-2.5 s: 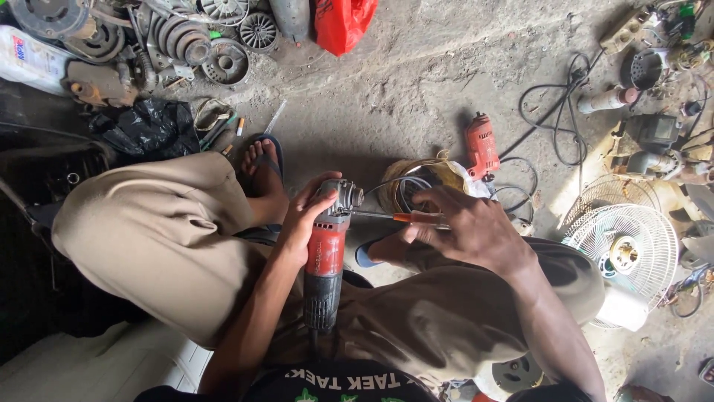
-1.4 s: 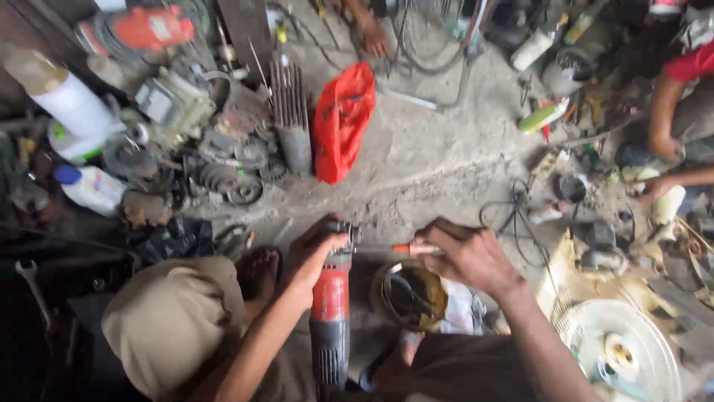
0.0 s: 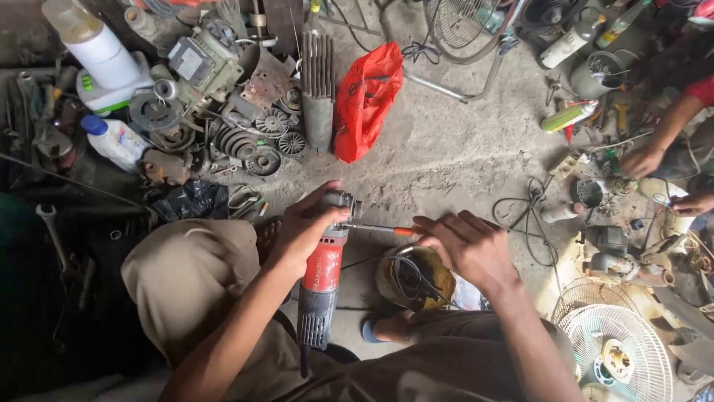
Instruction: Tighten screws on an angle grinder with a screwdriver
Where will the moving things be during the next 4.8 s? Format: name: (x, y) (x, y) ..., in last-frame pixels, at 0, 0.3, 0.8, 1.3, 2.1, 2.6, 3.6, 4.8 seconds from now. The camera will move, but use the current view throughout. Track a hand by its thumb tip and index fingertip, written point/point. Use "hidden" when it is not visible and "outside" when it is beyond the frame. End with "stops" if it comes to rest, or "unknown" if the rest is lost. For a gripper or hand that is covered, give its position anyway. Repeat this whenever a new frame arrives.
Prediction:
screwdriver with clear and orange handle: (406, 231) (399, 229) (396, 227) (401, 229) (400, 230) (399, 233) (389, 227) (393, 230)
left hand: (352, 216)/(340, 187) (346, 217)/(335, 190) (346, 219)/(333, 193) (352, 220)/(338, 194) (352, 222)/(339, 195) (350, 219)/(338, 193) (329, 213)/(325, 186) (346, 218)/(334, 191)
right hand: (416, 245)/(432, 239) (415, 239)/(420, 230) (408, 233)/(411, 223) (410, 235)/(413, 229) (404, 232)/(408, 226) (406, 239)/(410, 225) (405, 245)/(409, 214) (407, 237)/(409, 229)

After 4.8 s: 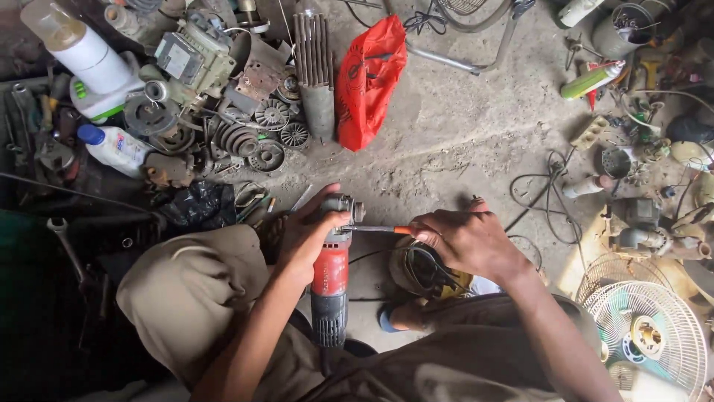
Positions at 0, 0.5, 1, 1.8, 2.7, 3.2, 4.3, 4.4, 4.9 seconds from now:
red and black angle grinder: (330, 270) (332, 271) (334, 271) (338, 271) stops
screwdriver with clear and orange handle: (404, 230) (407, 234) (407, 238) (407, 247) (425, 225) (428, 226) (423, 218) stops
left hand: (353, 221)/(339, 191) (360, 225)/(346, 193) (360, 227)/(347, 194) (371, 228)/(358, 195) (374, 230)/(363, 201) (376, 233)/(365, 203) (369, 228)/(356, 200) stops
right hand: (420, 238)/(421, 228) (419, 236)/(425, 232) (408, 244)/(410, 229) (403, 247)/(391, 246) (427, 227)/(417, 223) (424, 229)/(425, 218) (430, 225)/(438, 215) (425, 225)/(436, 215) (424, 225)/(443, 222)

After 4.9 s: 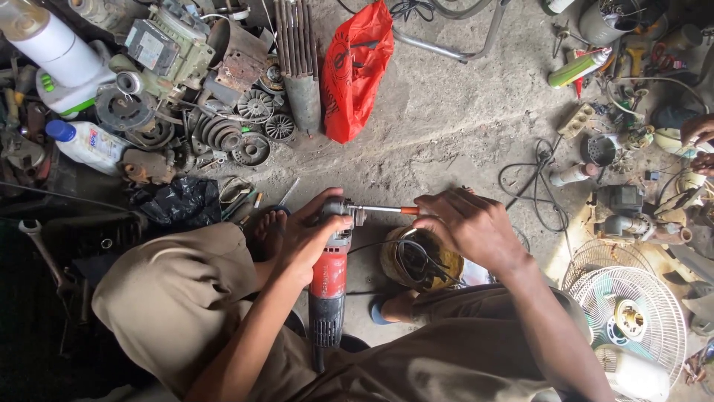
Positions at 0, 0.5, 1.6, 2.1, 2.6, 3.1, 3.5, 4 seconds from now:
right hand: (414, 220)/(433, 215) (413, 223)/(422, 210) (413, 225)/(414, 207) (412, 224)/(414, 209) (416, 225)/(417, 205) (413, 231)/(417, 209) (419, 226)/(418, 207) (414, 236)/(413, 216)

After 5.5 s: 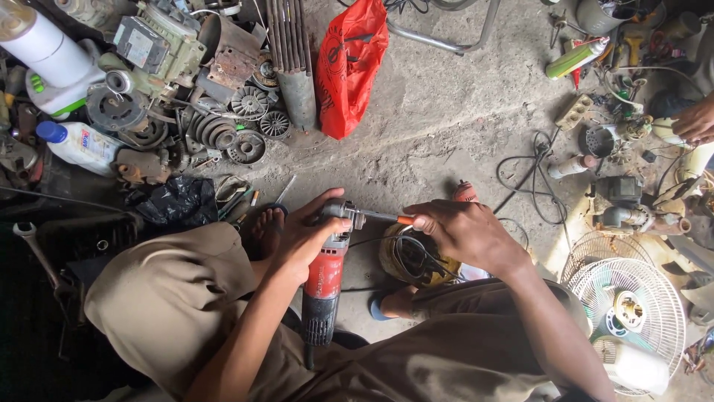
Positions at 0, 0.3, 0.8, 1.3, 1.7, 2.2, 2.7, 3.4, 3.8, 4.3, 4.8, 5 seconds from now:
red and black angle grinder: (325, 271) (326, 272) (325, 272) (324, 273) (321, 272) (324, 271) (322, 271) (328, 279) (345, 257) (345, 244) stops
screwdriver with clear and orange handle: (405, 220) (407, 219) (407, 219) (406, 218) (406, 223) (405, 240) (411, 235) (419, 256) (428, 230) (430, 230) (427, 232) (428, 235)
left hand: (356, 229)/(343, 193) (357, 231)/(345, 196) (358, 230)/(345, 195) (354, 230)/(342, 195) (356, 230)/(344, 194) (360, 245)/(351, 203) (357, 235)/(346, 191) (366, 256)/(365, 219) (364, 266)/(364, 217) (358, 264)/(361, 226) stops
right hand: (413, 222)/(408, 212) (414, 233)/(419, 213) (419, 234)/(418, 209) (408, 238)/(407, 208) (403, 226)/(404, 223) (397, 243)/(397, 245) (404, 234)/(384, 228) (396, 244)/(408, 270) (413, 235)/(399, 227) (413, 233)/(398, 224) (411, 236)/(396, 229) (406, 235)/(393, 229)

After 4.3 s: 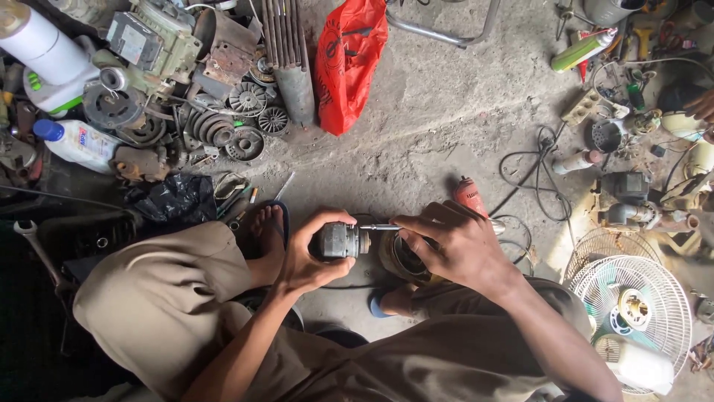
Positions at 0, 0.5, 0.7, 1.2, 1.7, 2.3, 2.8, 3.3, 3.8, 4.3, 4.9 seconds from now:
red and black angle grinder: (338, 242) (336, 245) (339, 247) (333, 246) (333, 264) (337, 267) (338, 261) stops
screwdriver with clear and orange handle: (424, 228) (421, 230) (422, 234) (420, 227) (420, 227) (423, 246) (417, 237) (420, 241) (421, 237) (416, 242) (428, 244)
right hand: (406, 231)/(391, 222) (404, 234)/(389, 227) (400, 233)/(386, 227) (405, 231)/(391, 219) (403, 230)/(393, 221) (379, 247)/(392, 226) (380, 241)/(390, 232) (380, 242)/(389, 232) (384, 240)/(387, 230) (382, 244)/(386, 236) (389, 240)/(396, 244)

